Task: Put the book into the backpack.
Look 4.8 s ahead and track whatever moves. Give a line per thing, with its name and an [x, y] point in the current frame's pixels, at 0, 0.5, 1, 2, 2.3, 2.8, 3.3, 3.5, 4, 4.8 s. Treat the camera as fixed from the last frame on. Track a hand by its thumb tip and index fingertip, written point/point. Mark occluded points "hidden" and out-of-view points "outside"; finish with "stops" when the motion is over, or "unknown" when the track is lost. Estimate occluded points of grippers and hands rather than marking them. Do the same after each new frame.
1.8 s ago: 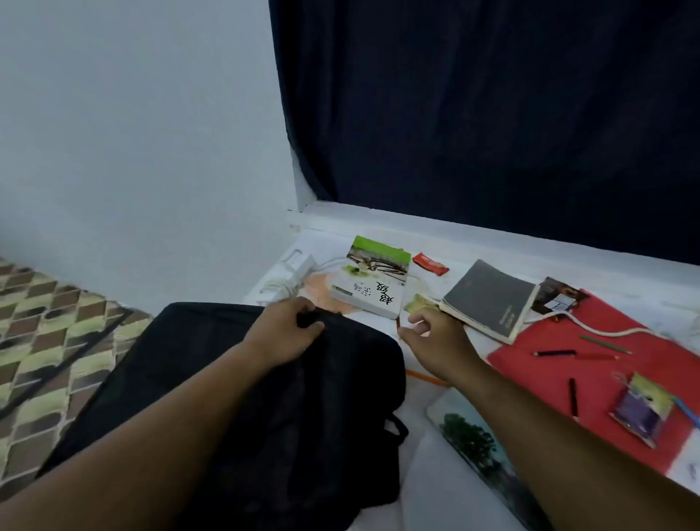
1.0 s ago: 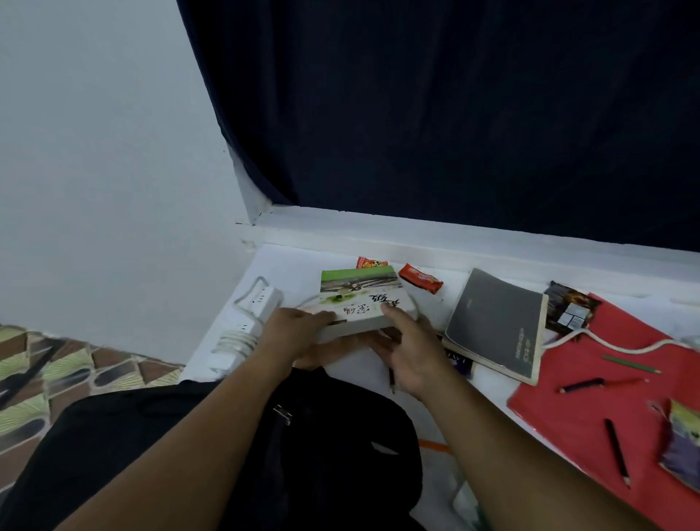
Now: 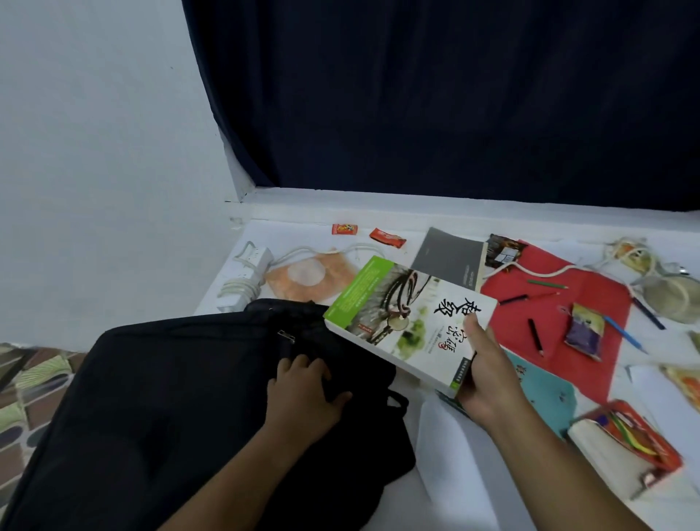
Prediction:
black backpack: [213, 427] [212, 445] [210, 445] [213, 439] [234, 452] [222, 454] [221, 442] [217, 440] [240, 417] [280, 389]
green and white book: [410, 323] [445, 323] [437, 328] [358, 368] [268, 382] [238, 397] [235, 380] [233, 380] hidden hidden
left hand: [355, 389]/[329, 373] [355, 390]/[358, 405] [207, 429]/[231, 402] [170, 396]/[176, 375] [187, 386]/[200, 364] [156, 409]/[175, 389] [169, 407]/[189, 387] [170, 406]/[189, 386] [214, 359]/[230, 337] [359, 372]/[323, 350]
right hand: [465, 316]/[457, 305] [497, 317]/[483, 307] [485, 308]/[461, 306] [397, 326]/[382, 318] [281, 332]/[273, 331] [245, 418]/[243, 368] [229, 396]/[250, 375] [230, 392]/[249, 379] [271, 394]/[286, 369] [463, 286]/[469, 292]

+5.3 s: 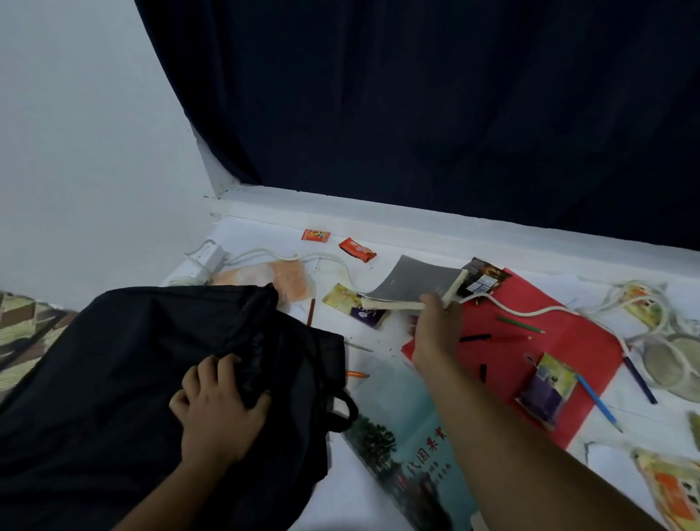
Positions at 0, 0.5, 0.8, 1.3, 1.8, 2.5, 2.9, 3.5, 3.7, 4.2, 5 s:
black backpack: [175, 400] [175, 400] [156, 425] [120, 437] [138, 436] [126, 441] [106, 443] [158, 422] stops
gray book: [416, 285] [403, 286] [344, 321] [229, 360] [209, 364] [198, 367] hidden hidden hidden hidden hidden
teal book with tree cover: [413, 451] [413, 451] [413, 451] [413, 451] [413, 451] [413, 451] [413, 451] [413, 451] [416, 458] [414, 468] [409, 480]
left hand: [267, 391]/[236, 363] [271, 391]/[235, 364] [199, 361]/[199, 361] [106, 332]/[114, 328] [62, 355]/[64, 368] [55, 350]/[73, 360] [89, 345]/[94, 358] [262, 435]/[239, 392] [259, 443]/[240, 403] [264, 430]/[242, 392] [264, 428]/[244, 390]
right hand: [422, 299]/[427, 301] [412, 304]/[415, 297] [380, 320]/[370, 321] [230, 353]/[221, 345] [210, 391]/[223, 326] [167, 385]/[206, 349] [167, 393]/[205, 361] [437, 477]/[480, 440] [425, 488]/[473, 455] [448, 478]/[466, 432] [430, 449]/[436, 450]

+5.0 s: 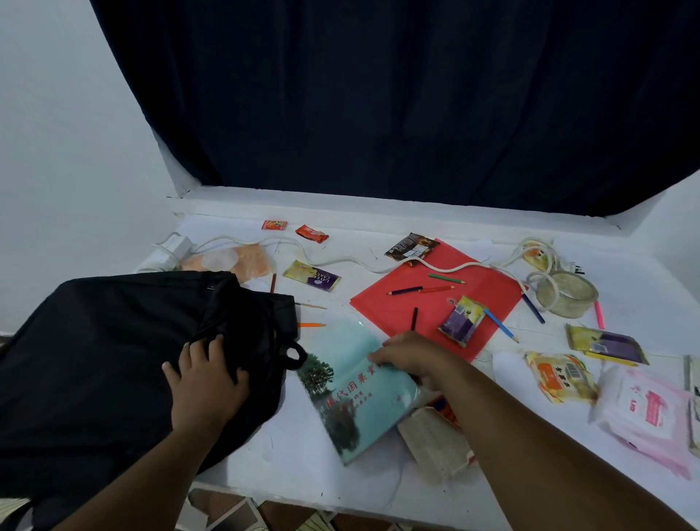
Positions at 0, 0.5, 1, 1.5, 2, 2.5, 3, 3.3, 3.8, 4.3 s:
black backpack: [137, 378] [129, 383] [106, 381] [101, 386] [121, 384] [114, 389] [156, 384] [282, 351] stops
teal book with tree cover: [355, 385] [339, 307] [214, 350] [155, 334] [152, 342] [139, 358] hidden hidden hidden hidden
left hand: [237, 371]/[217, 344] [240, 369]/[209, 340] [71, 290]/[83, 283] [16, 291]/[48, 281] [44, 311]/[61, 295] [44, 303]/[54, 290] [83, 315]/[63, 312] [131, 313]/[105, 298] [437, 416]/[432, 382] [553, 467]/[526, 428]
right hand: [370, 362]/[376, 364] [358, 289]/[351, 283] [215, 303]/[213, 298] [177, 298]/[183, 287] [161, 346]/[185, 319] [144, 323]/[187, 310] [209, 369]/[228, 323] [262, 334]/[264, 320] [578, 432]/[572, 420] outside

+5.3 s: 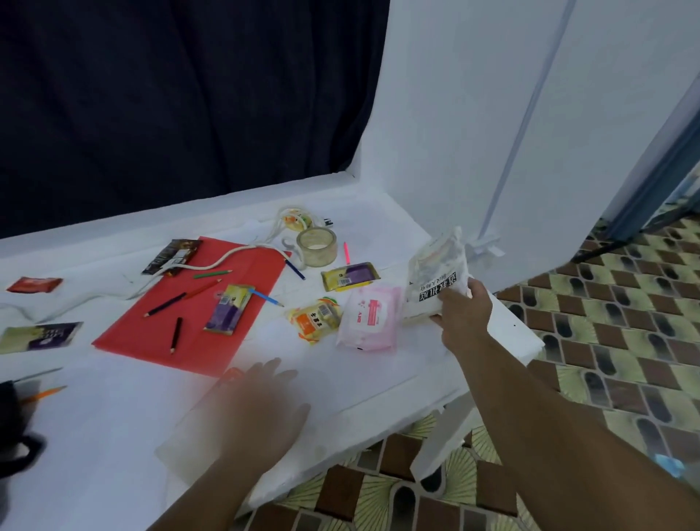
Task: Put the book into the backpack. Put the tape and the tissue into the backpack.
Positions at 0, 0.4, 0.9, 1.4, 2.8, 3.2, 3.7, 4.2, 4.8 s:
black backpack: [13, 432] [13, 432] [13, 432] outside outside outside outside outside outside
white book with black title: [436, 276] [310, 299] [71, 421] outside outside outside hidden hidden hidden
left hand: [308, 404]/[298, 377] [202, 327]/[207, 321] outside outside outside outside outside [73, 396]/[74, 386] [185, 362]/[177, 359]
right hand: [442, 294]/[449, 280] [351, 291]/[337, 272] [115, 402]/[95, 370] [3, 388]/outside outside outside outside [136, 366]/[122, 362] [302, 275]/[303, 251]

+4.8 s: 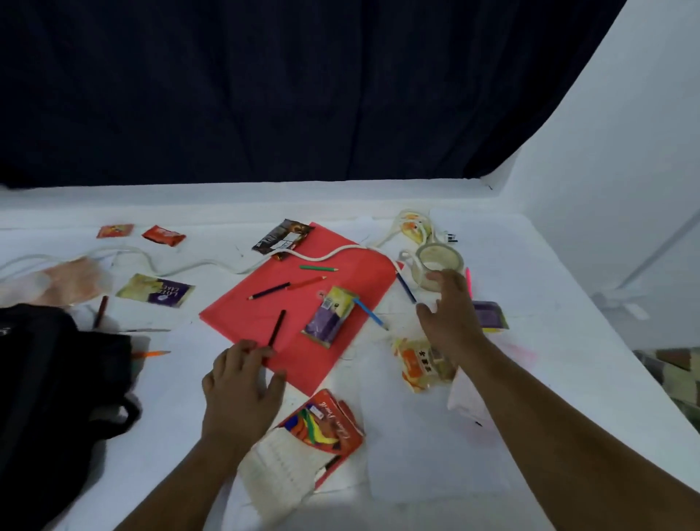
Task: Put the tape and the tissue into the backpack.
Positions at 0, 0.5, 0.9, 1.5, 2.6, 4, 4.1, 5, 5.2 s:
black backpack: [55, 405] [55, 405] [55, 405] [55, 405] outside outside outside [66, 410] [66, 410]
roll of clear tape: [437, 266] [438, 269] [409, 239] [165, 334] outside hidden hidden hidden hidden
left hand: [281, 371]/[271, 360] [287, 366]/[272, 354] [283, 362]/[273, 353] [59, 398]/outside outside outside outside [164, 412]/[165, 376] [267, 395]/[267, 364]
right hand: [421, 304]/[428, 275] [435, 281]/[432, 280] [414, 255]/[415, 250] [152, 367]/[187, 353] outside outside outside [226, 361]/[202, 353] [347, 361]/[334, 346]

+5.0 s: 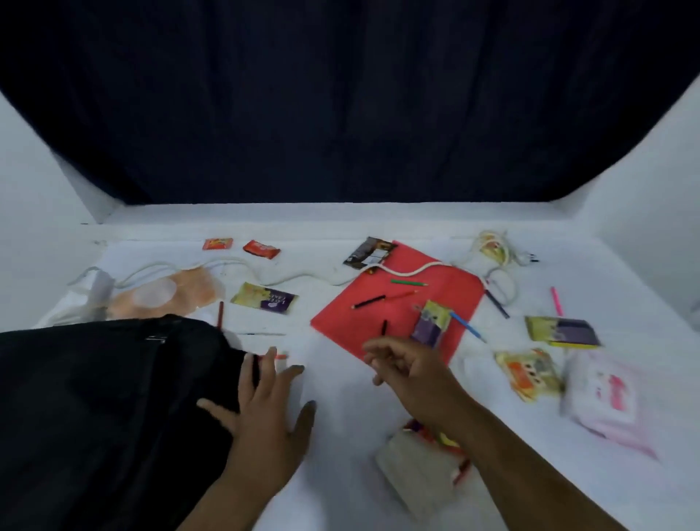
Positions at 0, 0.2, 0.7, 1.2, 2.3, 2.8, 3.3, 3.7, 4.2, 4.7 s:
black backpack: [109, 422] [109, 422] [109, 422] [109, 422] [9, 500] outside [15, 471] [27, 464] [19, 471] [43, 470]
pink tissue pack: [607, 399] [607, 399] [607, 398] [569, 366] [192, 422] [72, 426] [33, 397] hidden hidden hidden
left hand: [305, 407]/[307, 373] [398, 396]/[394, 367] [578, 403]/[555, 399] [545, 360]/[531, 362] [58, 462]/[30, 412] outside outside outside outside outside
right hand: [375, 360]/[362, 350] [483, 366]/[476, 350] [606, 389]/[638, 384] [573, 369]/[595, 333] [197, 419]/[204, 377] [68, 418]/[107, 379] [41, 434]/[13, 432] [16, 443]/[36, 437] [25, 448]/[48, 436] [148, 384]/[197, 348]

